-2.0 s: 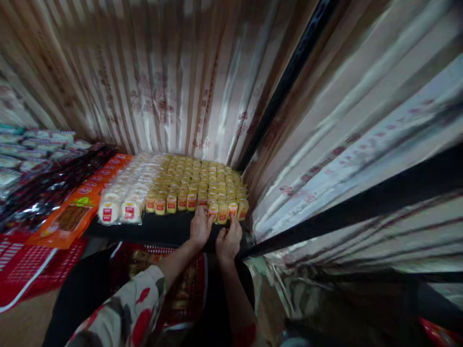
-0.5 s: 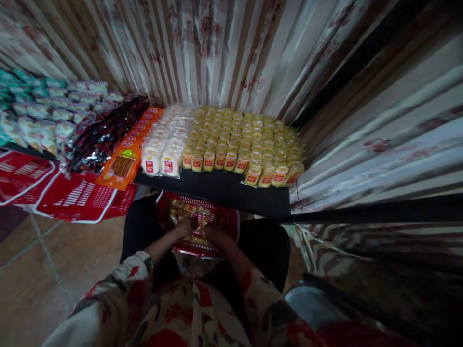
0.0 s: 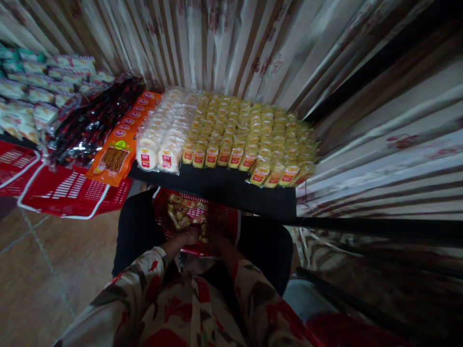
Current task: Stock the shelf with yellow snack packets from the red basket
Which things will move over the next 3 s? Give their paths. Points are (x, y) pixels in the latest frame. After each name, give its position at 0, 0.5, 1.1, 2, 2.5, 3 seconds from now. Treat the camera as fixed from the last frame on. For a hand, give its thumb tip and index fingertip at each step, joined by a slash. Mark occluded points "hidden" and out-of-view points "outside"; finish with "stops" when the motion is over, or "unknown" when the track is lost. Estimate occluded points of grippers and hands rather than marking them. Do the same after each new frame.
yellow snack packet: hidden hidden (202, 223) (237, 175) (246, 165) (247, 168)

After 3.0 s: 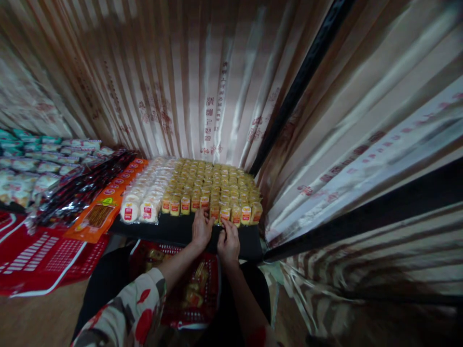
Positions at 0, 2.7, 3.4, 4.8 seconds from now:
yellow snack packet: hidden hidden (187, 246) (205, 211)
left hand: (211, 217)/(209, 211) (185, 281)/(191, 274) (182, 255)/(183, 240) (201, 213)/(199, 205)
right hand: (224, 231)/(221, 218) (182, 274)/(183, 269) (190, 253)/(187, 242) (211, 228)/(213, 212)

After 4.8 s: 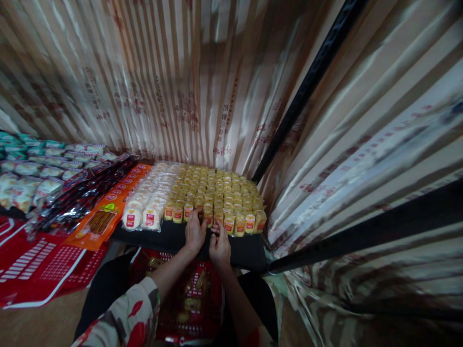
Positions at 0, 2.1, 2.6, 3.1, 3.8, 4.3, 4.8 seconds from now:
yellow snack packet: hidden hidden hidden (184, 277) (182, 246) (196, 213) (199, 213)
left hand: (204, 220)/(202, 212) (189, 278)/(189, 276) (189, 282)/(190, 277) (178, 286)/(180, 281) (174, 256)/(175, 249) (190, 219)/(188, 213) (195, 217)/(193, 211)

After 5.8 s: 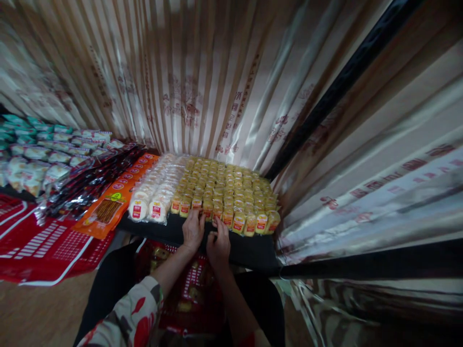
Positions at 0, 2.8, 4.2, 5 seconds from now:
yellow snack packet: hidden (178, 276) (208, 234) (217, 221)
left hand: (202, 214)/(202, 210) (175, 286)/(176, 282) (204, 237)/(204, 230) (213, 222)/(212, 213)
right hand: (214, 233)/(214, 217) (183, 276)/(177, 276) (212, 244)/(212, 233) (224, 236)/(224, 223)

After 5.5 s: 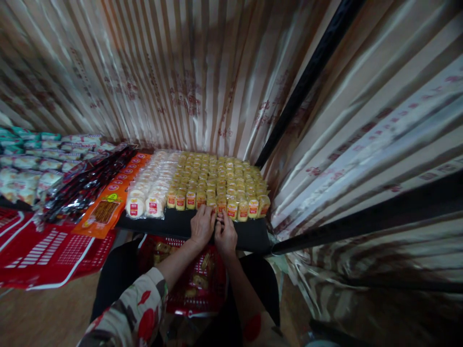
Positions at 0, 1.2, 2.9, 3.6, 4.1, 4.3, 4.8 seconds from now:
yellow snack packet: hidden hidden (186, 260) (210, 231) (221, 212) stops
left hand: (212, 213)/(213, 212) (199, 243)/(203, 240) (180, 265)/(184, 258) (202, 241)/(201, 224) (213, 235)/(222, 221) (212, 234)/(221, 220) (210, 232)/(217, 217)
right hand: (220, 222)/(221, 209) (209, 238)/(203, 231) unknown

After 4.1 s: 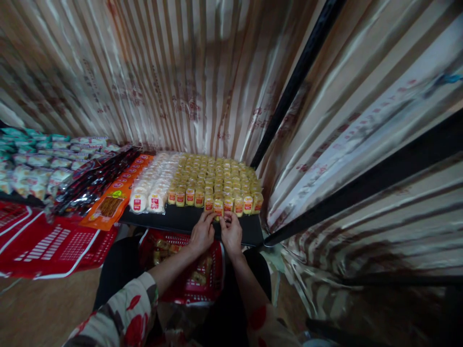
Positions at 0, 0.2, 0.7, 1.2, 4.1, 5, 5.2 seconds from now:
left hand: (210, 227)/(219, 215) (209, 226)/(218, 213) (208, 225)/(215, 211) (206, 219)/(209, 206) (182, 260)/(181, 258) (190, 272)/(190, 258) (193, 284)/(194, 274)
right hand: (221, 217)/(223, 214) (222, 216)/(223, 214) (223, 216)/(223, 212) (221, 216)/(220, 210) (190, 268)/(185, 265) (199, 268)/(198, 252) (200, 272)/(196, 255)

